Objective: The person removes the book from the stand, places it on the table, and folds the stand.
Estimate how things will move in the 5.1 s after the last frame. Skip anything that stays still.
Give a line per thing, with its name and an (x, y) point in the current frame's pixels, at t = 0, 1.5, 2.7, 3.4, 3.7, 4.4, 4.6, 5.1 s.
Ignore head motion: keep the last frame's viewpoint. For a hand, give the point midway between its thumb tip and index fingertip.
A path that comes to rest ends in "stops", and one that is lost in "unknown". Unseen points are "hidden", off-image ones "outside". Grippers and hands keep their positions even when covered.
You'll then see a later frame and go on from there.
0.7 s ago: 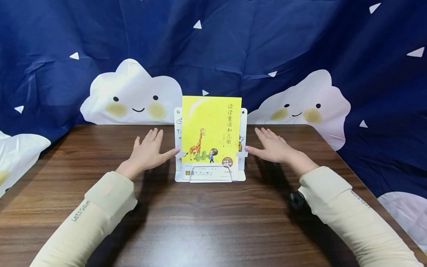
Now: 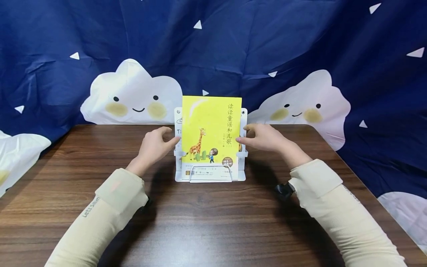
yellow children's book: (211, 136) (212, 136) (212, 125) (212, 110) (210, 103) (188, 103) (179, 105) (162, 118)
left hand: (180, 134) (187, 138) (188, 128) (185, 116) (183, 109) (159, 107) (151, 109) (134, 117)
right hand: (245, 135) (243, 138) (246, 126) (249, 112) (248, 106) (227, 104) (219, 106) (201, 116)

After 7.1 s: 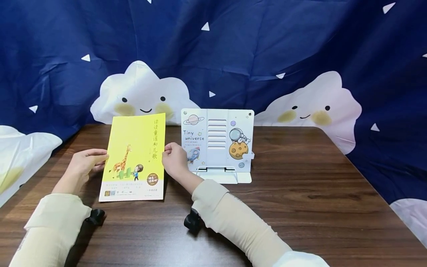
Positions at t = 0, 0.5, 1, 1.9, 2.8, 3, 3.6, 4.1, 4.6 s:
yellow children's book: (135, 155) (136, 158) (137, 161) (139, 165) stops
left hand: (115, 154) (114, 155) (117, 157) (120, 161) (121, 162) (121, 161) (120, 152) (131, 137) (146, 129)
right hand: (169, 151) (170, 155) (170, 160) (170, 164) (169, 164) (170, 164) (166, 158) (169, 151) (182, 143)

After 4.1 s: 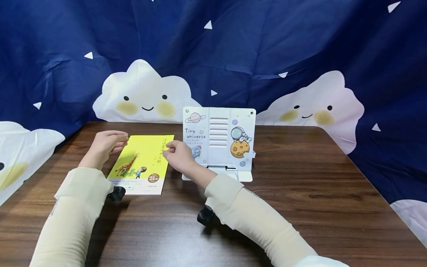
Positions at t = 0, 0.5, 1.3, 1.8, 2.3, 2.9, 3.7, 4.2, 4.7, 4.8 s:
left hand: (133, 135) (148, 127) (171, 134) (182, 139) (188, 141) (190, 143) (190, 148) (192, 154) (196, 160) (197, 161)
right hand: (171, 149) (183, 141) (221, 140) (243, 143) (257, 143) (255, 145) (255, 142) (254, 139) (252, 135) (251, 134)

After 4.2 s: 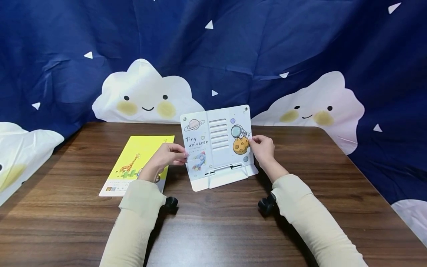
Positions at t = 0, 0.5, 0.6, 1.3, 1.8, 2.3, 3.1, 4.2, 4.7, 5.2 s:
white folding book stand: (220, 146) (220, 147) (220, 147) (221, 149) (223, 150) (223, 151) (225, 152) stops
left hand: (193, 154) (197, 160) (198, 162) (204, 169) (212, 176) (223, 178) (234, 178) (245, 175) (245, 173) (237, 173)
right hand: (255, 139) (253, 135) (252, 135) (247, 132) (242, 130) (236, 128) (229, 127) unknown

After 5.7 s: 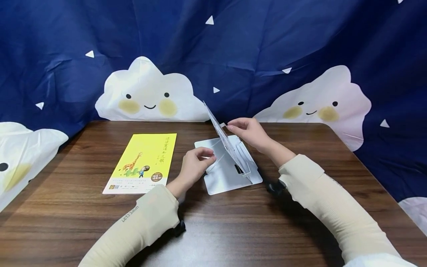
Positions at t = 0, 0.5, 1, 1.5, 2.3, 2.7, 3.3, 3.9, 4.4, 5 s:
left hand: (220, 156) (212, 150) (214, 152) (216, 159) (215, 161) (215, 161) (216, 161) (216, 161) (216, 162) (217, 158)
right hand: (233, 126) (236, 134) (238, 150) (239, 159) (240, 163) (242, 163) (250, 159) stops

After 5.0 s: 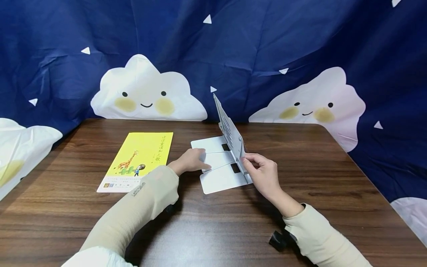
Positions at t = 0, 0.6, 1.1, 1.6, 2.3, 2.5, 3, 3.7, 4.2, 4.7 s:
white folding book stand: (230, 149) (230, 149) (229, 149) (223, 150) (217, 152) (215, 153) (213, 156) (211, 160) (212, 162) (212, 164)
left hand: (213, 157) (227, 109) (227, 113) (218, 118) (202, 128) (198, 132) (191, 143) (186, 153) (184, 159) (184, 164)
right hand: (247, 158) (247, 158) (245, 160) (238, 162) (229, 169) (226, 171) (220, 179) (217, 183) (217, 185) (217, 188)

